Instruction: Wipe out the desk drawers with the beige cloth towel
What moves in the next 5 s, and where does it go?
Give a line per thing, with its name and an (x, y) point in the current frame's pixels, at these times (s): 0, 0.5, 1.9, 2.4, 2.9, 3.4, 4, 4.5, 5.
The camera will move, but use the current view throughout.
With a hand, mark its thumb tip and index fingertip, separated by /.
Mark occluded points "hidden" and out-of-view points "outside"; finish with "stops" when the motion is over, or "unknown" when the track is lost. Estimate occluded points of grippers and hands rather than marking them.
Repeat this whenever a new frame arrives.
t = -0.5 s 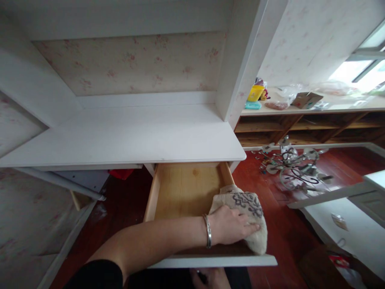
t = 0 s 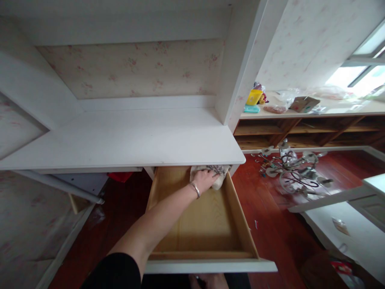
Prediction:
beige patterned cloth towel: (211, 176) (174, 197) (235, 211) (129, 218) (136, 242) (153, 207) (169, 188) (181, 173) (218, 173)
white-fronted wooden desk drawer: (199, 222) (199, 222) hidden (197, 192) (194, 180) (193, 176) (189, 167) stops
left hand: (213, 179)/(218, 177) (169, 181)/(174, 172) (232, 231)/(249, 215) (117, 214)/(126, 203) (123, 225)/(140, 224) (149, 201)/(151, 197) unknown

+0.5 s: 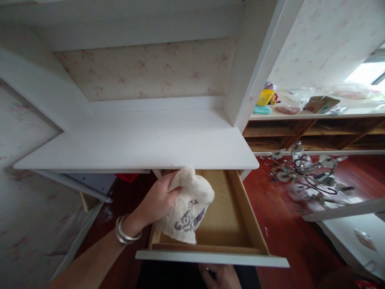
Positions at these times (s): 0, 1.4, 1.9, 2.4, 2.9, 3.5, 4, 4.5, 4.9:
beige patterned cloth towel: (186, 205) (251, 222) (141, 224) (147, 249) (162, 212) (179, 192) (191, 177) (229, 178) (224, 185)
white-fronted wooden desk drawer: (208, 220) hidden (207, 198) (203, 185) (202, 181) (199, 171) stops
left hand: (181, 187)/(185, 177) (249, 244)/(268, 228) (129, 221)/(137, 208) (134, 231)/(150, 230) (159, 205)/(160, 200) unknown

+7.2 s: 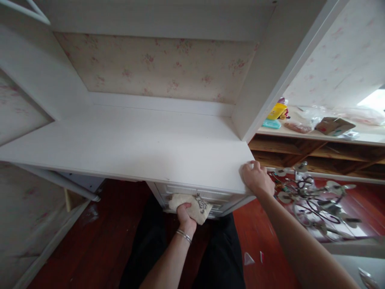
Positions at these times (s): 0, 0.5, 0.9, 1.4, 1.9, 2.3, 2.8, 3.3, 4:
beige patterned cloth towel: (191, 206) (168, 198) (108, 182) (174, 147) stops
left hand: (190, 203)/(188, 200) (166, 196)/(163, 189) (126, 178)/(101, 170) (174, 162)/(182, 151) (169, 156)/(179, 146) (150, 164)/(151, 152) (135, 159)/(136, 151) stops

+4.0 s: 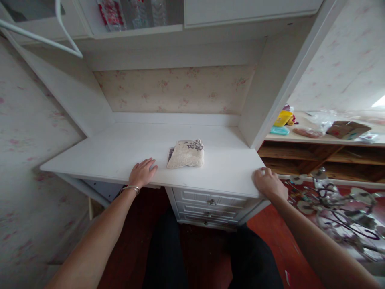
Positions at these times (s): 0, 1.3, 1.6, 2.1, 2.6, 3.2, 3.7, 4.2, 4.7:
beige patterned cloth towel: (186, 155) (186, 155) (186, 155) (186, 155) (186, 155) (186, 155) (186, 155) (185, 154) (195, 159)
white-fronted wooden desk drawer: (212, 199) (212, 199) (213, 198) (214, 199) (217, 208) hidden hidden (208, 264) (208, 264)
left hand: (155, 166)/(155, 161) (212, 210)/(217, 203) (210, 211)/(218, 203) (212, 213)/(217, 204) (212, 233)/(219, 222) unknown
right hand: (258, 170)/(261, 170) (259, 169)/(261, 169) (259, 170)/(261, 170) (259, 169)/(261, 169) (259, 170)/(261, 169) (259, 170)/(261, 170) (242, 165)/(243, 162) (192, 153)/(196, 151) (206, 161)/(206, 153)

